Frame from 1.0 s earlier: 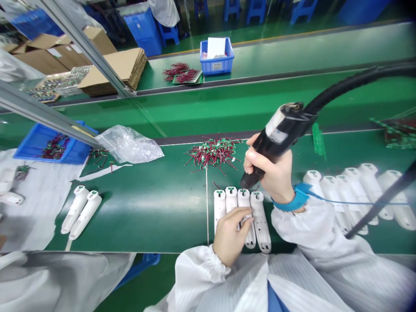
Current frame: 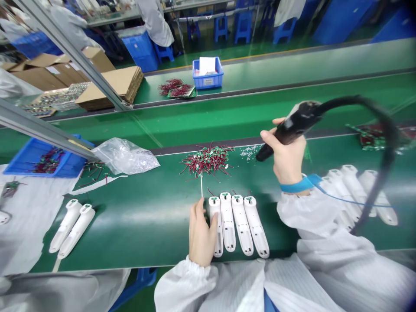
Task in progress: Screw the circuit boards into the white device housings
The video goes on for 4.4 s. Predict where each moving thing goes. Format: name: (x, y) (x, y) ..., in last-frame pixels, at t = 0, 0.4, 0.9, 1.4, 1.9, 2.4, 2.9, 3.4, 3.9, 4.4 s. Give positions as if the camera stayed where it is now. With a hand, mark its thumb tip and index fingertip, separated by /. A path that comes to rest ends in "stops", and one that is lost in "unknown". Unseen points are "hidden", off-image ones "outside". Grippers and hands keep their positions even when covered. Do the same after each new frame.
black electric screwdriver: (289, 130) (293, 132) (332, 133) (355, 148) (348, 152) (341, 150) (338, 152) (334, 155) (284, 152) (277, 151)
white device housing: (216, 225) (233, 230) (241, 233) stops
left hand: (213, 214)/(206, 199) (227, 221)/(224, 204) (226, 209)/(227, 197) (248, 208)/(248, 199) (244, 206)/(248, 208) (244, 207)/(245, 211) (243, 207)/(245, 211) (244, 208)/(245, 212) (249, 217)/(255, 221) (250, 221)/(255, 223)
right hand: (262, 133)/(275, 123) (273, 128)/(284, 123) (305, 130)/(311, 124) (323, 151)/(319, 142) (329, 151)/(324, 141) (320, 154)/(314, 142) (312, 155)/(309, 143) (302, 164)/(301, 150) (257, 158)/(262, 150) (251, 155)/(255, 149)

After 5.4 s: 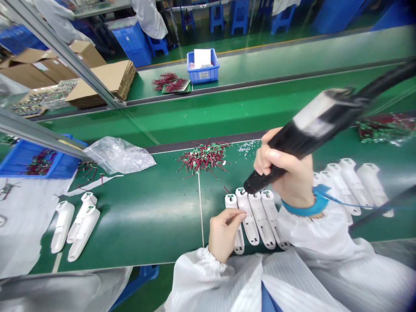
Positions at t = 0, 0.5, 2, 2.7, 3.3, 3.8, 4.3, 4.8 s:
black electric screwdriver: (298, 139) (311, 147) (258, 147) (299, 146) (270, 152) (250, 155) (244, 154) (246, 153)
left hand: (244, 215)/(246, 216) (243, 212)/(243, 213) (250, 218)/(254, 217) (243, 210)/(246, 210) (237, 208)/(233, 196) (238, 213)/(233, 199) stops
right hand: (264, 153)/(266, 141) (279, 165)/(276, 151) (234, 154)/(238, 148) (269, 167)/(265, 153) (237, 165)/(243, 153) (225, 164)/(230, 155) (221, 164)/(226, 158) (223, 163)/(226, 154)

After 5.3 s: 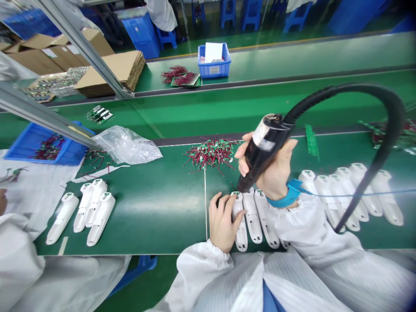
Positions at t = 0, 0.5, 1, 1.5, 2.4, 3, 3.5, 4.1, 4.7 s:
black electric screwdriver: (261, 151) (266, 152) (265, 154) (345, 151) (357, 212) (313, 200) stops
white device housing: (240, 223) (240, 223) (240, 223) (246, 219) (246, 219) (246, 219) (246, 219) (250, 221) (247, 223)
left hand: (242, 211)/(237, 196) (242, 211)/(237, 196) (242, 211)/(237, 196) (233, 192)/(232, 186) (230, 181)/(227, 182) (237, 191)/(236, 192) (242, 197)/(240, 193) (241, 203)/(243, 198) (238, 201)/(240, 201)
right hand: (299, 137)/(245, 138) (312, 140)/(249, 143) (308, 144)/(246, 146) outside/(322, 136) (352, 216)/(342, 206) (306, 215)/(299, 208) (243, 202)/(239, 200) (256, 203)/(249, 200) (245, 203)/(246, 202)

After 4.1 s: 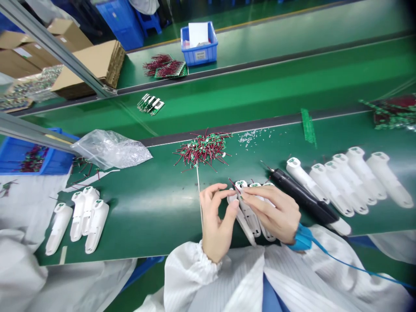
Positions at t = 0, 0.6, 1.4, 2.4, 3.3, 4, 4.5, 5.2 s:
small green circuit board with wires: hidden hidden hidden hidden hidden hidden (185, 166) (231, 196)
left hand: (234, 201)/(236, 196) (231, 199)/(233, 200) (232, 201)/(235, 209) (228, 197)/(233, 205) (234, 201)/(230, 212) (181, 175)/(183, 179) (183, 167)/(181, 167) (230, 200)/(232, 203)
right hand: (249, 200)/(241, 199) (237, 201)/(238, 201) (240, 199)/(239, 203) (236, 195)/(235, 198) (242, 199)/(243, 205) (246, 189)/(261, 200) (254, 194)/(260, 200) (233, 197)/(229, 195)

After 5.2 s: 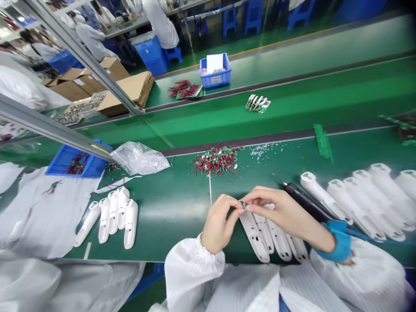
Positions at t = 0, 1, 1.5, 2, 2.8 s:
white device housing: (255, 235) (233, 225) (240, 236) (243, 237) (239, 235)
small green circuit board with wires: (243, 205) (252, 205) (248, 199) (250, 205) (236, 209)
left hand: (243, 209)/(244, 213) (239, 205)/(238, 195) (248, 212)/(245, 193) (246, 219)/(236, 191) (240, 215)/(228, 198)
right hand: (245, 207)/(241, 205) (259, 206)/(252, 208) (255, 200)/(250, 202) (258, 205)/(258, 202) (239, 203)/(236, 204)

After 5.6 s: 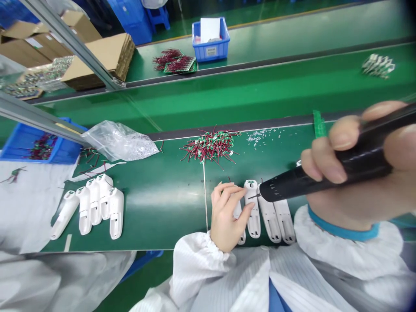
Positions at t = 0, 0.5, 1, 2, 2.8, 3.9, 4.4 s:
black electric screwdriver: (348, 159) (337, 158) (293, 135) (259, 138) (263, 139) hidden hidden
left hand: (251, 203)/(250, 192) (247, 201)/(250, 197) (244, 207)/(234, 189) (245, 206)/(234, 189) (243, 205)/(234, 188) (247, 195)/(252, 197) (236, 187)/(242, 189)

